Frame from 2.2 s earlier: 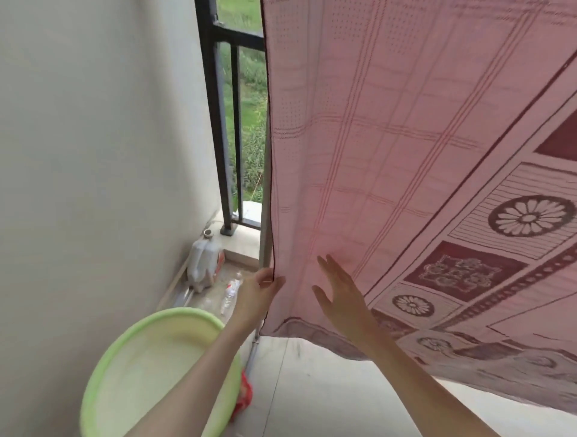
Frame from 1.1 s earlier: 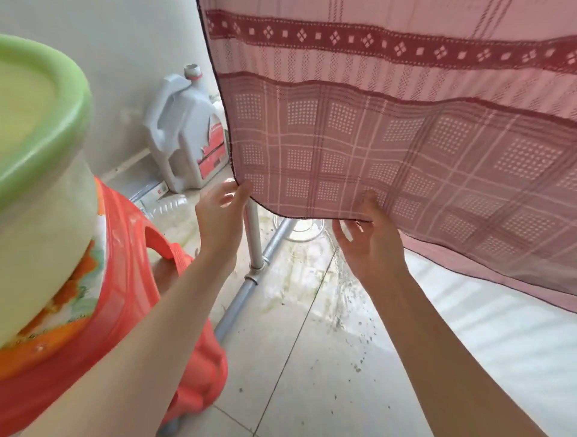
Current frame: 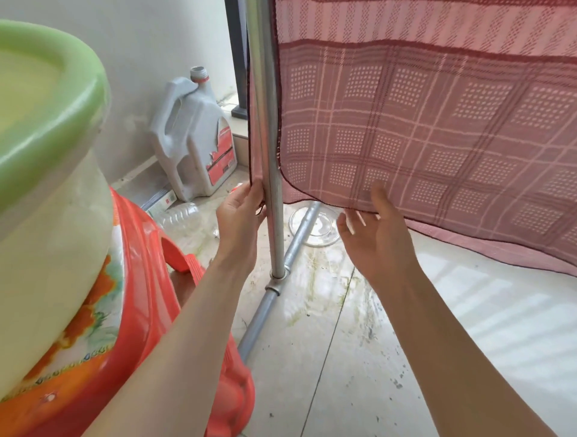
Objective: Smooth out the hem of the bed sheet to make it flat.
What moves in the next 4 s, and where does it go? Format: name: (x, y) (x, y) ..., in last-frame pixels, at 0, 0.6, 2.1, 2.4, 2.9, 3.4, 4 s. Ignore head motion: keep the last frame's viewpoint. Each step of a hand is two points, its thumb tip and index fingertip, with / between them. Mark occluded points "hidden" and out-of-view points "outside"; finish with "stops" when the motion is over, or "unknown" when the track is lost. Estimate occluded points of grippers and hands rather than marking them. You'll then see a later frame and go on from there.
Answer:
pink patterned bed sheet: (424, 122) (381, 119) (419, 107) (423, 105) (458, 86) (517, 75) outside
left hand: (262, 179)/(273, 185) (249, 198)/(262, 187) (240, 176)/(244, 170) (237, 176)/(221, 170) (248, 183)/(249, 187) (454, 251)/(446, 239) outside
right hand: (366, 183)/(362, 184) (268, 206)/(272, 205) (409, 206)/(406, 206) (416, 205)/(402, 199) (490, 222)/(492, 211) (479, 247)/(456, 240) outside

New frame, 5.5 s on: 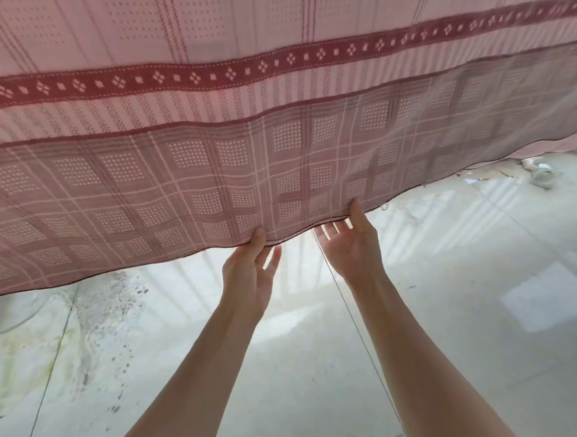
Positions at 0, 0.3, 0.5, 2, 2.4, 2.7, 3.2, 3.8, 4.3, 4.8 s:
pink patterned bed sheet: (270, 117) (287, 119) (297, 119) (337, 77) (421, 63) (475, 60) (464, 80) (469, 83) (462, 85) (471, 84)
left hand: (266, 230)/(266, 226) (254, 227)/(251, 222) (261, 226)/(259, 225) (252, 223)/(251, 211) (331, 192)/(330, 186) (426, 177)/(425, 170) (421, 183)/(420, 177) (417, 186)/(421, 182) (426, 184)/(428, 181) (428, 187)/(429, 183)
right hand: (347, 198)/(338, 193) (378, 190)/(373, 184) (383, 199)/(378, 193) (429, 190)/(430, 186) (471, 148)/(461, 151) (489, 151)/(485, 149) (494, 157)/(490, 151) (500, 140)/(508, 134) (475, 177)/(461, 182) (508, 144)/(452, 150)

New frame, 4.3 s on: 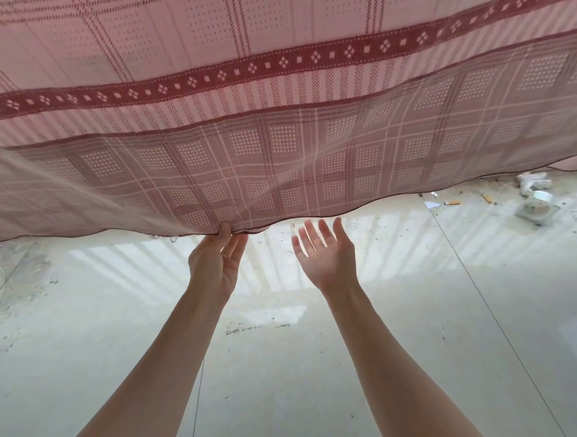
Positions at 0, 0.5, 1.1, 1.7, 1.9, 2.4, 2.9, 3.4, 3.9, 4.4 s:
pink patterned bed sheet: (279, 108) (288, 107) (307, 106) (329, 95) (350, 98) (393, 97) (410, 103) (407, 92) (388, 66) (403, 58)
left hand: (232, 225)/(230, 222) (233, 228)/(232, 225) (235, 232)/(233, 228) (267, 221)/(265, 216) (340, 215)/(344, 208) (327, 212)/(327, 208) (351, 214)/(352, 208) (351, 217)/(347, 210) (342, 207)/(338, 203) (337, 208)/(335, 200)
right hand: (328, 216)/(312, 221) (334, 185)/(301, 182) (395, 192)/(391, 183) (400, 197)/(399, 189) (395, 203)/(396, 192) (474, 164)/(457, 154) (488, 192)/(490, 182) (490, 193)/(494, 179) (544, 169)/(535, 167) (554, 196)/(567, 187)

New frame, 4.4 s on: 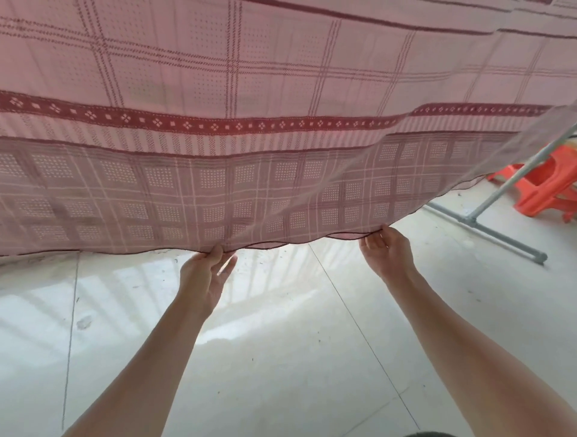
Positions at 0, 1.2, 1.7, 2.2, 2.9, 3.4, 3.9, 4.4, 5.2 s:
pink patterned bed sheet: (270, 122) (364, 119) (360, 127) (351, 123) (406, 118) (431, 120) (435, 120) (415, 122) (419, 114)
left hand: (225, 249)/(223, 243) (328, 203)/(329, 200) (328, 210)/(335, 209) (321, 208)/(324, 208) (404, 194)/(403, 191) (400, 198)/(403, 197) (397, 198)/(401, 197) (388, 194)/(389, 192) (404, 181)/(404, 181)
right hand: (372, 227)/(377, 223) (406, 174)/(398, 172) (402, 190)/(398, 186) (408, 182)/(399, 177) (420, 191)/(410, 189) (447, 175)/(433, 177) (461, 171)/(455, 169) (450, 181)/(452, 177) (449, 182)/(451, 177)

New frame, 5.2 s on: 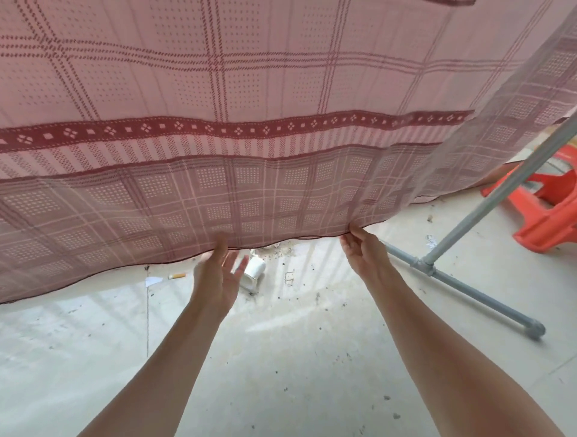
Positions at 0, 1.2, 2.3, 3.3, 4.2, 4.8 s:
pink patterned bed sheet: (261, 122) (368, 124) (386, 125) (390, 139) hidden hidden
left hand: (229, 236)/(231, 237) (334, 242)/(342, 236) (385, 233)/(389, 227) (371, 232)/(386, 230) (445, 276)/(412, 260) unknown
right hand: (344, 227)/(346, 220) (458, 211)/(445, 205) (478, 208)/(455, 204) (465, 214)/(475, 214) (494, 236)/(485, 240) unknown

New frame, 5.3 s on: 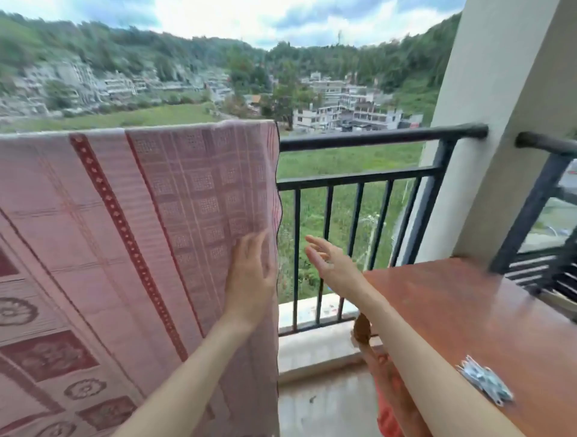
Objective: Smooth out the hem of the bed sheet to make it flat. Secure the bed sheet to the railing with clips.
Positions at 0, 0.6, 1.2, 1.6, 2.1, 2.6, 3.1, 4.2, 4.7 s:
pink patterned bed sheet: (144, 279) (145, 243) (130, 243) (145, 272) (166, 274) (283, 354) stops
pale blue plastic clip: hidden hidden hidden hidden hidden hidden hidden (438, 341) (336, 307)
pale blue plastic clip: hidden hidden hidden hidden hidden hidden hidden (469, 353) (348, 316)
left hand: (271, 254)/(268, 225) (258, 125)/(256, 117) (278, 296)/(255, 288) (264, 321)/(263, 324) (277, 322)/(281, 326) (304, 343)/(287, 325) (435, 371)/(426, 347) (431, 348)/(433, 344) (315, 326)/(315, 318)
right hand: (303, 249)/(301, 234) (265, 147)/(260, 143) (276, 282)/(263, 278) (272, 315)/(266, 317) (275, 288)/(273, 293) (315, 324)/(301, 315) (463, 366)/(461, 348) (466, 351)/(456, 345) (334, 316)/(337, 315)

